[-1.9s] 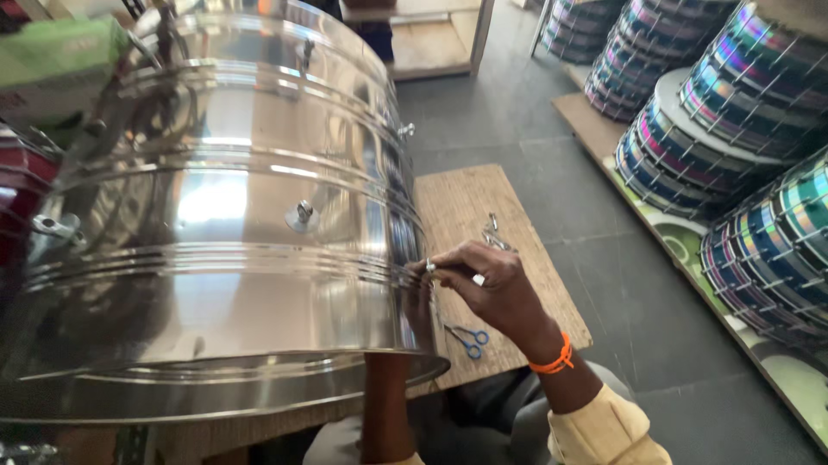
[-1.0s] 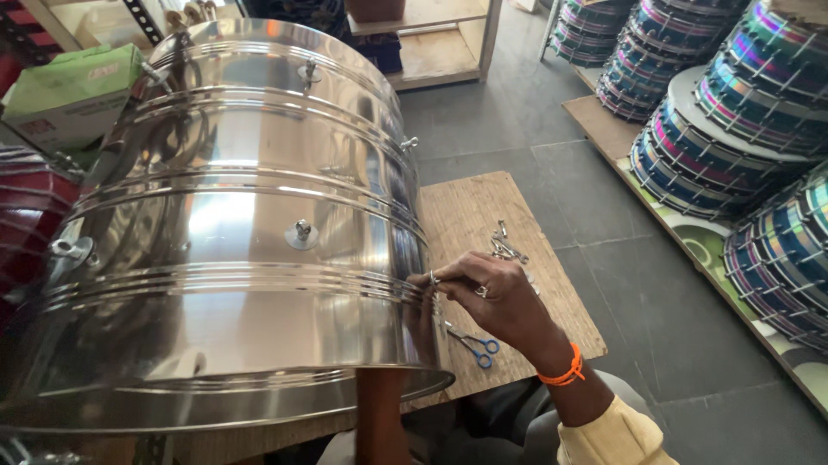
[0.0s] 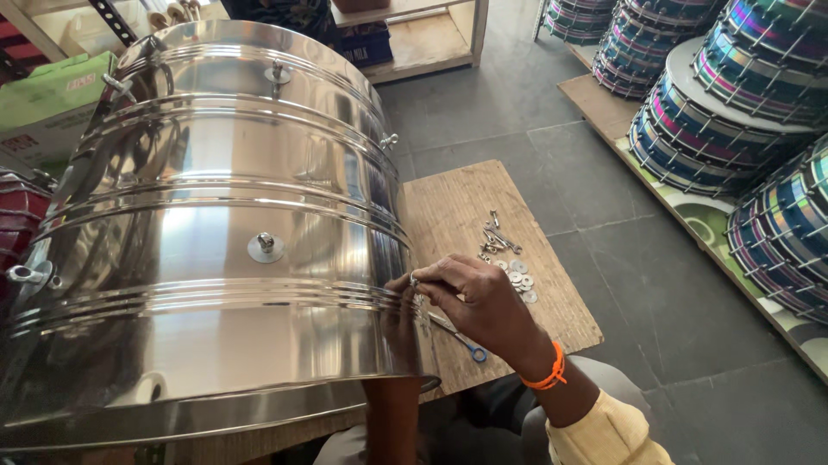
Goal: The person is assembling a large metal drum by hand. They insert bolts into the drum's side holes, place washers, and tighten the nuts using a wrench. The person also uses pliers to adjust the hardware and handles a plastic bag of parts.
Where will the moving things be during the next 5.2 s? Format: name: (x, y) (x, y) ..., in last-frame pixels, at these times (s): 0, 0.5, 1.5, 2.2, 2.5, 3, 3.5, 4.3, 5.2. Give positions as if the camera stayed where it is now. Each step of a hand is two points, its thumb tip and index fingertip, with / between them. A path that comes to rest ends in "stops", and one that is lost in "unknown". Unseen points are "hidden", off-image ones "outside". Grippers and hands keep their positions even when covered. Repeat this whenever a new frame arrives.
chrome eye lug: (413, 279) (415, 280) (415, 282) (415, 287) (412, 284) (409, 285) (406, 283) (399, 296) (404, 298)
left hand: (410, 302)/(407, 281) (407, 313)/(402, 284) (405, 306)/(410, 285) (381, 311)/(376, 286) (383, 330)/(374, 311) (352, 335)/(344, 324) (354, 334)/(349, 320) (350, 319)/(343, 303) (385, 315)/(379, 294)
right hand: (422, 290)/(419, 277) (422, 283)/(442, 288) (421, 287)/(423, 279) (421, 296)/(420, 279) (420, 292)/(415, 272) (417, 290)/(426, 283) (411, 292)/(424, 283) (405, 303)/(417, 294) (417, 300)/(429, 294)

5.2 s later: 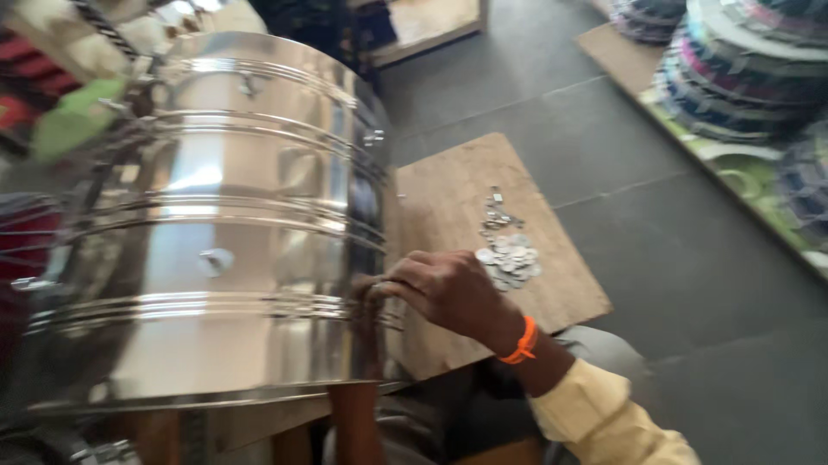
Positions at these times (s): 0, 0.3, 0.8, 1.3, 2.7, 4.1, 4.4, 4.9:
large steel drum shell: (207, 232) (215, 224) (200, 253) (217, 250) (203, 295) (206, 261) (222, 262) (224, 251)
chrome eye lug: (375, 288) (391, 274) (387, 278) (394, 269) (402, 272) hidden hidden hidden
left hand: (371, 305)/(365, 285) (361, 361)/(373, 292) (407, 330)/(387, 300) (421, 318)/(421, 320) (409, 345)/(373, 285) (326, 312)/(299, 291) (338, 313)/(339, 327) (426, 343)/(409, 360)
right hand: (387, 289)/(400, 282) (398, 273)/(401, 281) (407, 281)/(392, 269) (401, 284)/(398, 259) (408, 286)/(413, 269) (399, 379)/(423, 331) (403, 375)/(422, 334) (404, 365)/(414, 329)

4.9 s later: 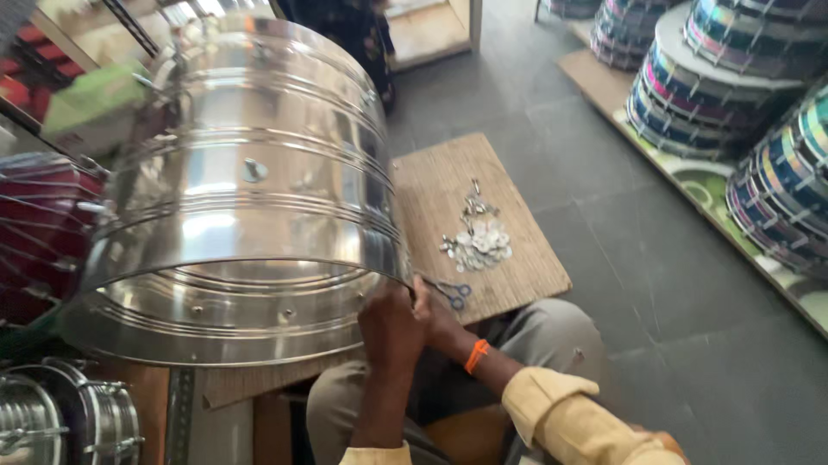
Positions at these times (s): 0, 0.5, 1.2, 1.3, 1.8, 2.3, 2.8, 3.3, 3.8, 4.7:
large steel drum shell: (246, 191) (280, 197) stops
chrome eye lug: hidden hidden (478, 193) (477, 199) (512, 186) hidden hidden hidden hidden hidden
left hand: (421, 288)/(404, 304) (449, 344)/(437, 348) (468, 347)/(454, 335) (468, 348)/(455, 337) (465, 347)/(452, 332) (465, 349)/(452, 336) (465, 347)/(453, 329) (466, 348)/(455, 329) (464, 350)/(455, 331) (476, 277)/(475, 266)
right hand: (398, 317)/(409, 288) (479, 225)/(475, 204) (483, 196)/(477, 189) (481, 205)/(475, 198) (512, 182)/(509, 176) (495, 187)/(487, 179) (491, 205)/(487, 200) (462, 234)/(454, 231) (455, 228)/(452, 226) (497, 186)/(491, 182)

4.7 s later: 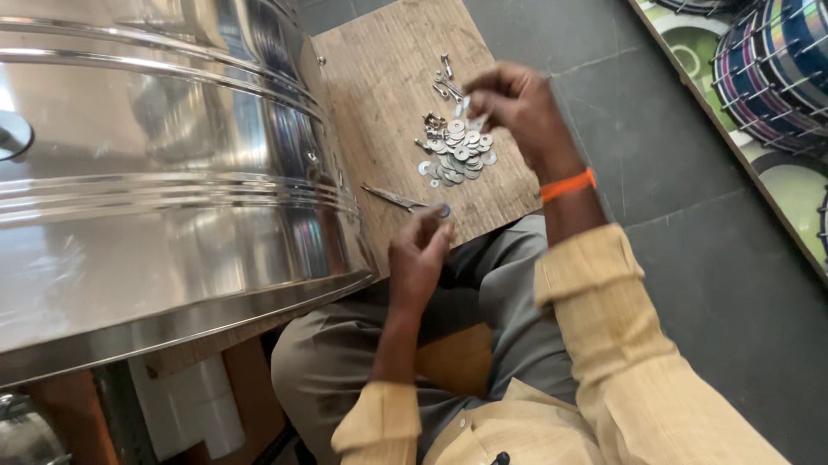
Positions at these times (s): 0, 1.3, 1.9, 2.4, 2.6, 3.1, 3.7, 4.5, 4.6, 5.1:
chrome eye lug: hidden (454, 233) (458, 227) (453, 225) (456, 222) (444, 231) (449, 221) (448, 221) (439, 216) (449, 218)
left hand: (449, 223)/(446, 207) (448, 235)/(446, 228) (451, 236)/(448, 230) (448, 233)/(447, 226) (447, 234)/(447, 226) (426, 221)/(438, 236) (425, 222)/(444, 238) (427, 211)/(439, 222) (419, 226)/(434, 241) (433, 218)/(439, 233)
right hand: (472, 99)/(463, 92) (456, 226)/(454, 224) (459, 228)/(455, 225) (460, 225)/(457, 217) (453, 229)/(452, 223) (453, 230)/(448, 223) (455, 227)/(448, 219) (457, 218)/(456, 202) (456, 232)/(448, 210) (453, 225)/(445, 214)

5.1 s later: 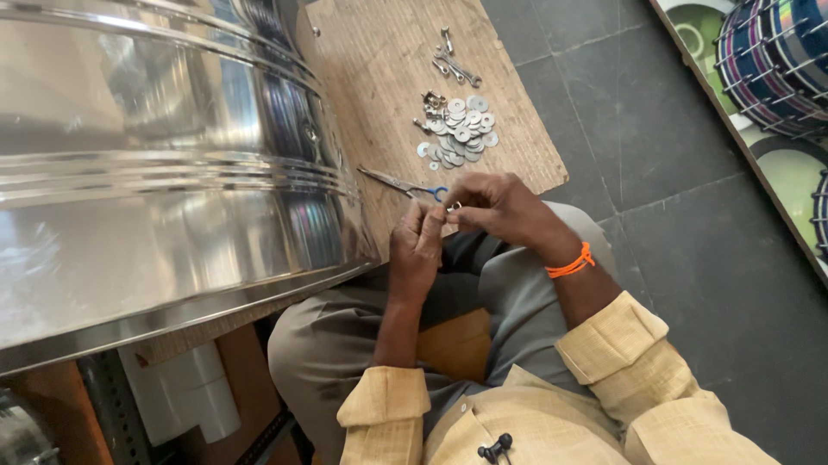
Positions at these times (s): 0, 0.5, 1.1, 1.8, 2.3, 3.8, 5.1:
chrome eye lug: (454, 208) (471, 82) hidden hidden hidden hidden hidden
chrome eye lug: hidden hidden hidden (488, 55) (461, 65) (478, 64) (439, 198)
short steel bolt: (445, 212) hidden hidden hidden hidden hidden (421, 230)
left hand: (437, 208)/(443, 223) (451, 232)/(445, 238) (459, 235)/(451, 239) (460, 240)/(450, 240) (459, 240)/(449, 238) (442, 225)/(446, 226) (414, 223)/(419, 201)
right hand: (458, 215)/(449, 203) (476, 81)/(469, 74) (444, 103)/(445, 96) (495, 61)/(494, 69) (460, 71)/(459, 61) (480, 55)/(479, 59) (444, 197)/(442, 188)

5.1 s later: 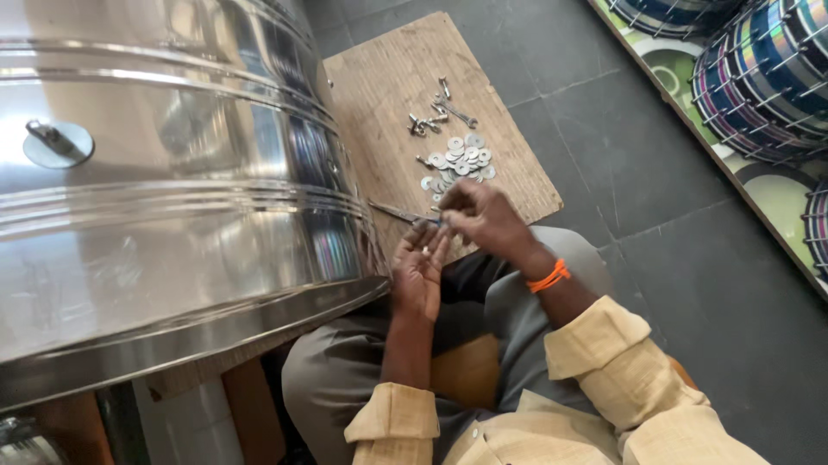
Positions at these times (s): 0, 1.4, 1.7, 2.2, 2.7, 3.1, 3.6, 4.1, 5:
chrome eye lug: (442, 217) (448, 230) (440, 224) (432, 231) (442, 225) (442, 223) (443, 228) (452, 231) (456, 246)
short steel bolt: (427, 249) (438, 238) (429, 229) (421, 229) (437, 228) (436, 225) (437, 229) (445, 231) (449, 247)
left hand: (420, 243)/(423, 222) (436, 241)/(434, 233) (421, 237)/(427, 227) (423, 232)/(420, 222) (437, 232)/(436, 226) (435, 233)/(430, 218) (434, 234)/(431, 223) (442, 239)/(440, 226) (449, 253)/(446, 243)
right hand: (447, 216)/(444, 207) (461, 225)/(453, 222) (450, 226)/(446, 216) (439, 241)/(432, 226) (450, 228)/(443, 217) (450, 224)/(447, 216) (448, 231)/(448, 222) (450, 242)/(455, 226) (467, 250)/(473, 243)

